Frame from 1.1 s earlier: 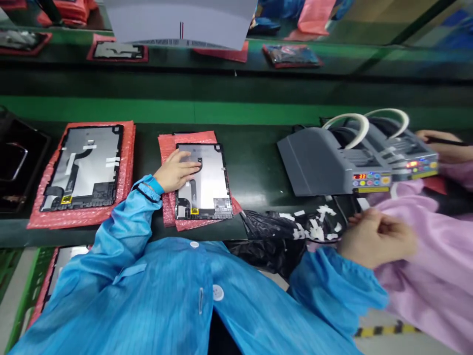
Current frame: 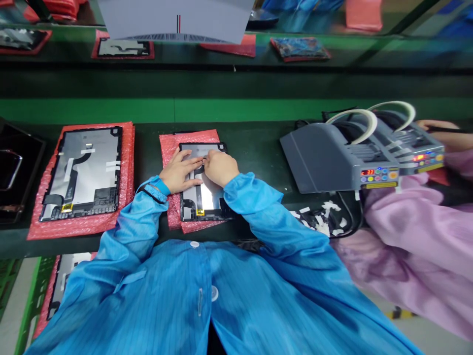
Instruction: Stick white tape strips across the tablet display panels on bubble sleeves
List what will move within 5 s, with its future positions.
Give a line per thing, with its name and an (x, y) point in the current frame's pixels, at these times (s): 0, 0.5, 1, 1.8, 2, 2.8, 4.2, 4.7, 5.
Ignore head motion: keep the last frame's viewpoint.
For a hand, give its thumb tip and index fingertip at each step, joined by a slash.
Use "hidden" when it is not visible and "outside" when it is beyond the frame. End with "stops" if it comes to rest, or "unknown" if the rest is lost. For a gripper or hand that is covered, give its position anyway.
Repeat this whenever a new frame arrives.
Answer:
white tape strip: hidden (359, 194) (412, 200) (339, 172) (277, 164) (251, 162) (244, 171) (239, 174) (240, 174)
white tape strip: hidden hidden (374, 194) (299, 186) (250, 183) (233, 179) (229, 179) stops
left hand: (203, 183)/(204, 164) (206, 179)/(207, 164) (238, 224)/(252, 207) (261, 186)/(253, 178) (248, 180)/(238, 182) (226, 176)/(222, 181) (224, 167)/(221, 174) (224, 171)/(220, 175) (222, 173)/(219, 175)
right hand: (204, 160)/(206, 161) (377, 200)/(362, 212) (411, 201)/(394, 207) (298, 186)/(324, 180) (251, 181)/(268, 169) (234, 177)/(249, 167) (240, 172)/(242, 174) (232, 175)/(233, 177) (227, 176)/(236, 181)

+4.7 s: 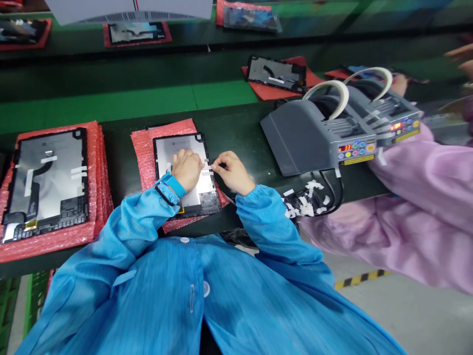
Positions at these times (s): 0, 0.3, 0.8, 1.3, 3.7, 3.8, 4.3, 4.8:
tablet display panel: (186, 176) (186, 176) (185, 179) (173, 175) (52, 185) stops
tablet display panel: (276, 74) (276, 74) (276, 74) (276, 74) (212, 80) (207, 80) (164, 91) (173, 118)
red bubble sleeve: (180, 177) (180, 177) (178, 180) (171, 180) (56, 192) stops
red bubble sleeve: (281, 80) (281, 80) (281, 80) (281, 80) (215, 89) (210, 88) (174, 125) (168, 139)
white tape strip: (208, 168) (208, 168) (76, 169) stops
left hand: (202, 164)/(199, 168) (201, 166)/(199, 168) (141, 174)/(138, 173) (140, 177)/(146, 175) unknown
right hand: (212, 166)/(212, 169) (207, 169)/(215, 173) (197, 166)/(208, 164) (195, 152)/(197, 151) (229, 87)/(237, 83) (225, 87)/(230, 83) (186, 121)/(192, 126) unknown

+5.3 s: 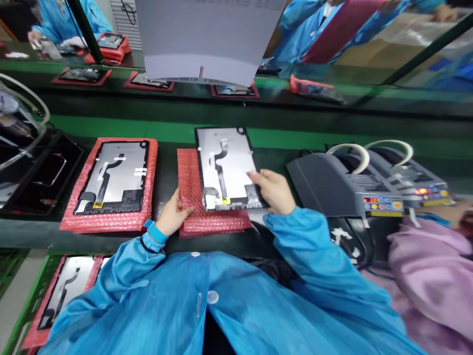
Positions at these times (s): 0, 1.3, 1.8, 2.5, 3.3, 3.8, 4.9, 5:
tablet display panel: (227, 168) (211, 190) stops
white tape strip: hidden (233, 174) (205, 175) (206, 174) stops
white tape strip: hidden hidden hidden hidden (406, 224) (321, 188) (241, 174) (241, 174)
white tape strip: hidden hidden hidden hidden (371, 220) (293, 200) (232, 189) (232, 189)
left hand: (195, 209)/(188, 187) (202, 186)/(207, 181) (201, 186)/(207, 179) (212, 187)/(220, 181) (238, 201)/(242, 197) (259, 199)/(255, 193) (227, 188)/(223, 192) (227, 188)/(223, 192)
right hand: (246, 166)/(254, 179) (238, 177)/(239, 182) (211, 173)/(210, 176) (361, 220)/(347, 232) (388, 216)/(394, 230) (300, 202)/(324, 200) (235, 189)/(245, 179) (236, 189)/(246, 179)

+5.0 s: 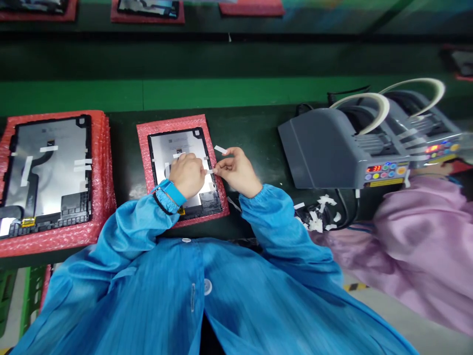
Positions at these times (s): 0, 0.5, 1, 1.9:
white tape strip: (220, 150) (220, 153) (211, 162) (207, 167)
left hand: (204, 170)/(200, 174) (198, 157)/(197, 158) (200, 159)/(199, 165) (200, 164)/(196, 163)
right hand: (214, 171)/(225, 156) (217, 167)/(226, 157) (216, 165)/(216, 163) (206, 168)/(215, 168)

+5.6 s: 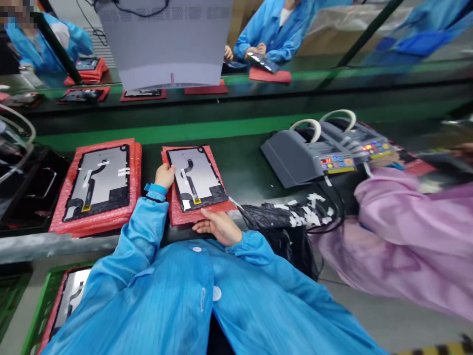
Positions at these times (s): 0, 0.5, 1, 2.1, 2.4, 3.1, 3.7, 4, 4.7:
white tape strip: hidden (330, 180) (221, 161) (191, 164) stops
white tape strip: hidden hidden hidden hidden hidden (358, 177) (288, 161) (228, 156) (225, 154)
white tape strip: hidden hidden hidden hidden hidden (337, 181) (268, 174) (217, 173) (217, 170)
right hand: (200, 213)/(200, 222) (336, 179)/(332, 187) (224, 161)/(229, 167) (225, 161)/(230, 166) (332, 182)/(321, 193) (355, 176)/(354, 186) (276, 174)/(296, 170) (221, 172)/(233, 163) (219, 167)/(231, 161)

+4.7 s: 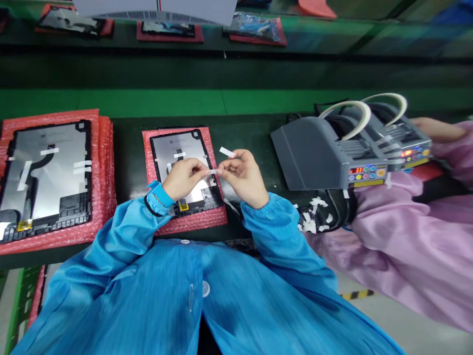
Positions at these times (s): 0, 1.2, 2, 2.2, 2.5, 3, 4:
tablet display panel: (186, 173) (186, 173) (186, 173) (186, 173) (186, 173) (187, 176) (40, 182)
red bubble sleeve: (185, 180) (185, 180) (185, 180) (185, 180) (185, 180) (186, 182) (49, 196)
white tape strip: (227, 152) (219, 152) (208, 162) (208, 163) (209, 164) (207, 164) hidden
left hand: (208, 171)/(204, 177) (199, 160)/(197, 158) (200, 161)/(198, 166) (201, 162)/(198, 168) (202, 164)/(197, 164) (150, 179)/(147, 178) outside
right hand: (215, 171)/(232, 159) (213, 163)/(223, 157) (211, 162)/(213, 164) (210, 163)/(213, 166) (205, 165)/(218, 167) (207, 161)/(214, 164) (72, 161)/(89, 156)

